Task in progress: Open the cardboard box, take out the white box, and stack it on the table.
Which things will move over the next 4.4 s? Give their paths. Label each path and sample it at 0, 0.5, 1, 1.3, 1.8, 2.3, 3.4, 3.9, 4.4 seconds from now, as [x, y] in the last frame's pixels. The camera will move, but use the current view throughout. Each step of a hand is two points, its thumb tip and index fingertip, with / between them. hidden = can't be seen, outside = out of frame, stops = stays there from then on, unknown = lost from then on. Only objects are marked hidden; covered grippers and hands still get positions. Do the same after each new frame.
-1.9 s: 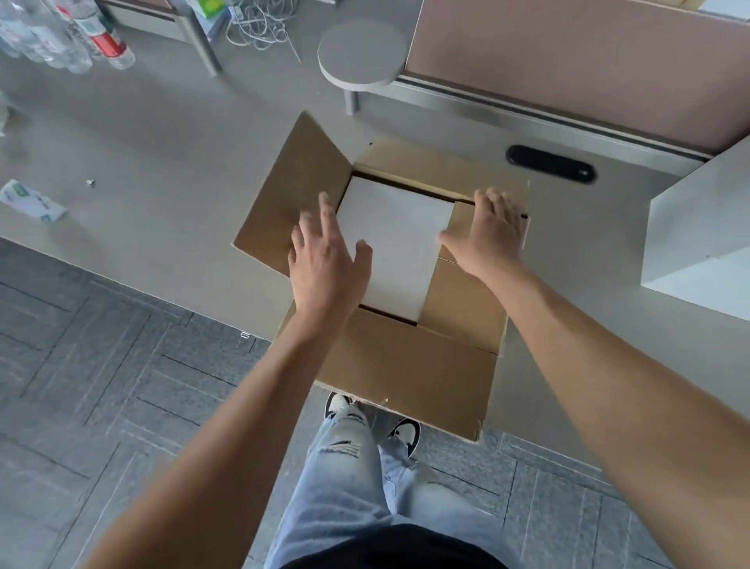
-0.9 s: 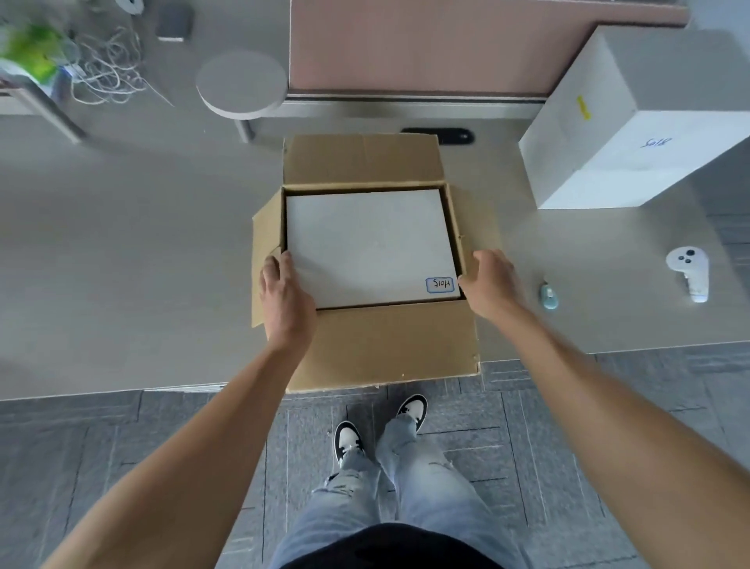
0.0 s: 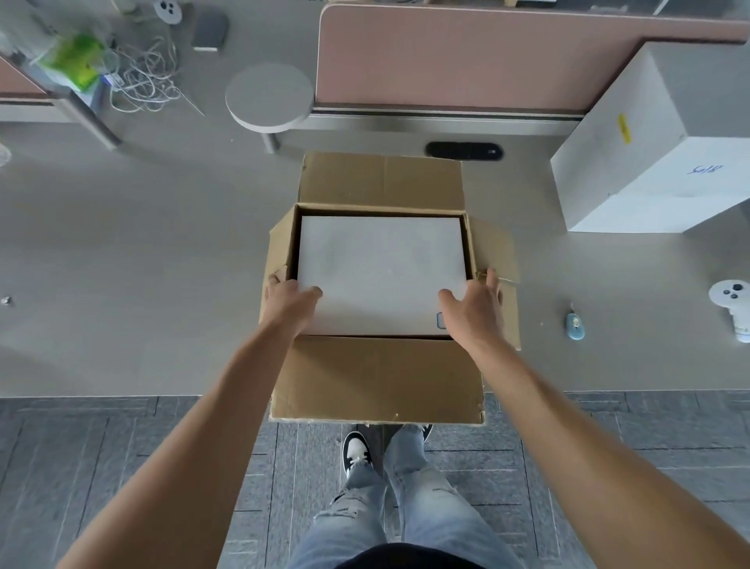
white box with blue-bordered label: [382, 275] [379, 274] [415, 260] [558, 189] outside outside outside outside outside
left hand: [316, 292]/[308, 303] [316, 289]/[310, 295] [315, 238]/[328, 221] [408, 149]/[413, 94] outside outside outside outside/[730, 79] outside/[740, 95]
right hand: [447, 294]/[461, 309] [445, 290]/[467, 308] [518, 256]/[504, 269] [680, 200]/[655, 201] outside outside outside outside outside

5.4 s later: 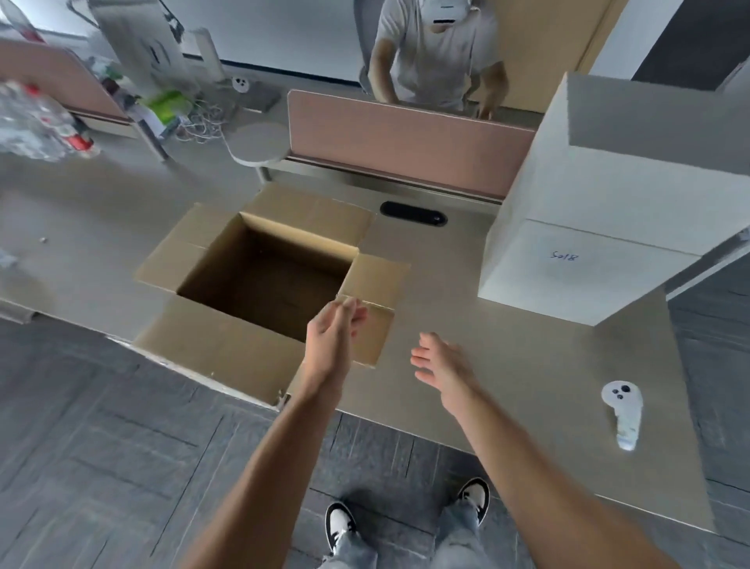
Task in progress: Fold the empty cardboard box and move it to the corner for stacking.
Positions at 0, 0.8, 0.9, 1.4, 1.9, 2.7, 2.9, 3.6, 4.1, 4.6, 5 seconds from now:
brown cardboard box: [270, 287] [262, 292] [270, 295] [284, 309] [277, 290] [277, 267] [279, 266] [297, 279] [288, 290] [293, 292] [300, 293]
left hand: [350, 305]/[367, 307] [218, 263]/[236, 264] [205, 246]/[221, 247] [181, 231]/[171, 233] [156, 211]/[158, 213] [208, 248]/[217, 240] [216, 249]/[224, 235] [267, 304]/[268, 275] [266, 315]/[263, 285] [261, 287]/[258, 259] [255, 281]/[257, 260]
right hand: [420, 338]/[414, 347] [318, 253]/[310, 262] [297, 256]/[297, 263] [284, 261]/[287, 268] [270, 277]/[287, 278] [319, 289]/[318, 307] [323, 269]/[321, 282] [341, 217]/[370, 221] [322, 290]/[333, 264] [321, 280]/[344, 276] [331, 278]/[343, 295]

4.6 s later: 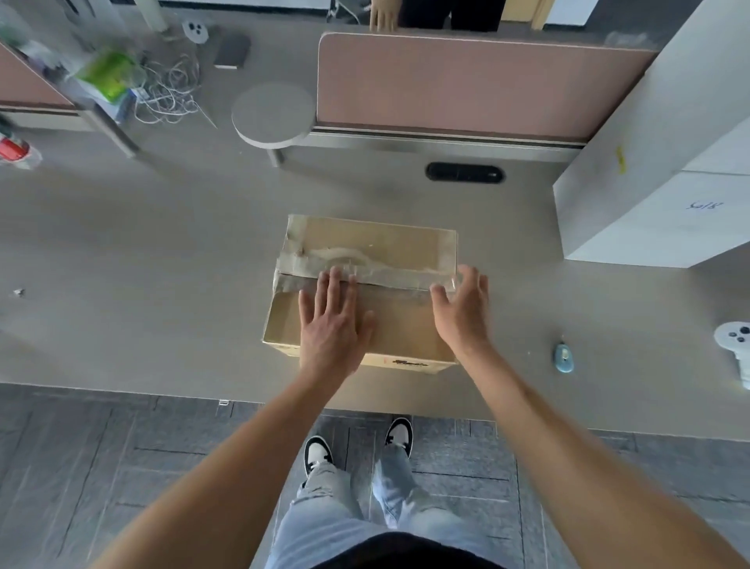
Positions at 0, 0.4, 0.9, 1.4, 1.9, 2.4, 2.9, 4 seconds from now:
brown cardboard box: [367, 293] [367, 290] [367, 290] [368, 290] [368, 288] [366, 286] [369, 289] [437, 301]
left hand: [370, 310]/[349, 273] [360, 304]/[344, 274] [292, 260]/[291, 290] [293, 256]/[285, 272] [296, 251]/[289, 275] [337, 280]/[326, 249] [289, 262]/[284, 280] [369, 253]/[369, 260]
right hand: [438, 285]/[457, 274] [442, 279]/[451, 294] [452, 266]/[448, 298] [454, 262]/[454, 289] [455, 256]/[455, 297] [420, 277]/[435, 245] [455, 274]/[443, 301] [534, 311]/[518, 323]

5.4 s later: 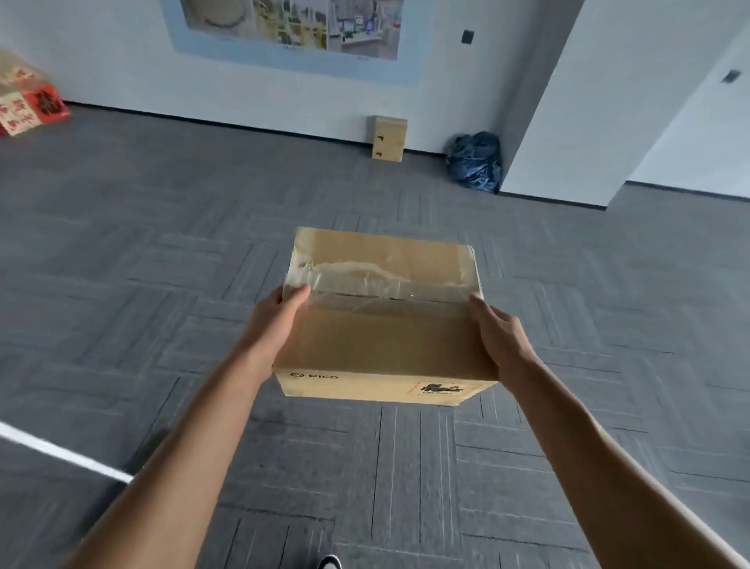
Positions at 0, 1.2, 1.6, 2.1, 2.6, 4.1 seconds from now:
brown cardboard box: [384, 314] [419, 90] [416, 69] [411, 50] [404, 48] [394, 105]
left hand: [310, 285]/[312, 291] [392, 76]/[391, 89] [395, 55]/[393, 64] [395, 41]/[393, 46] [391, 42]/[389, 46] [384, 99]/[381, 104]
right hand: [471, 295]/[458, 310] [451, 82]/[447, 91] [442, 65]/[438, 74] [433, 46]/[430, 53] [423, 46]/[421, 52] [408, 102]/[408, 108]

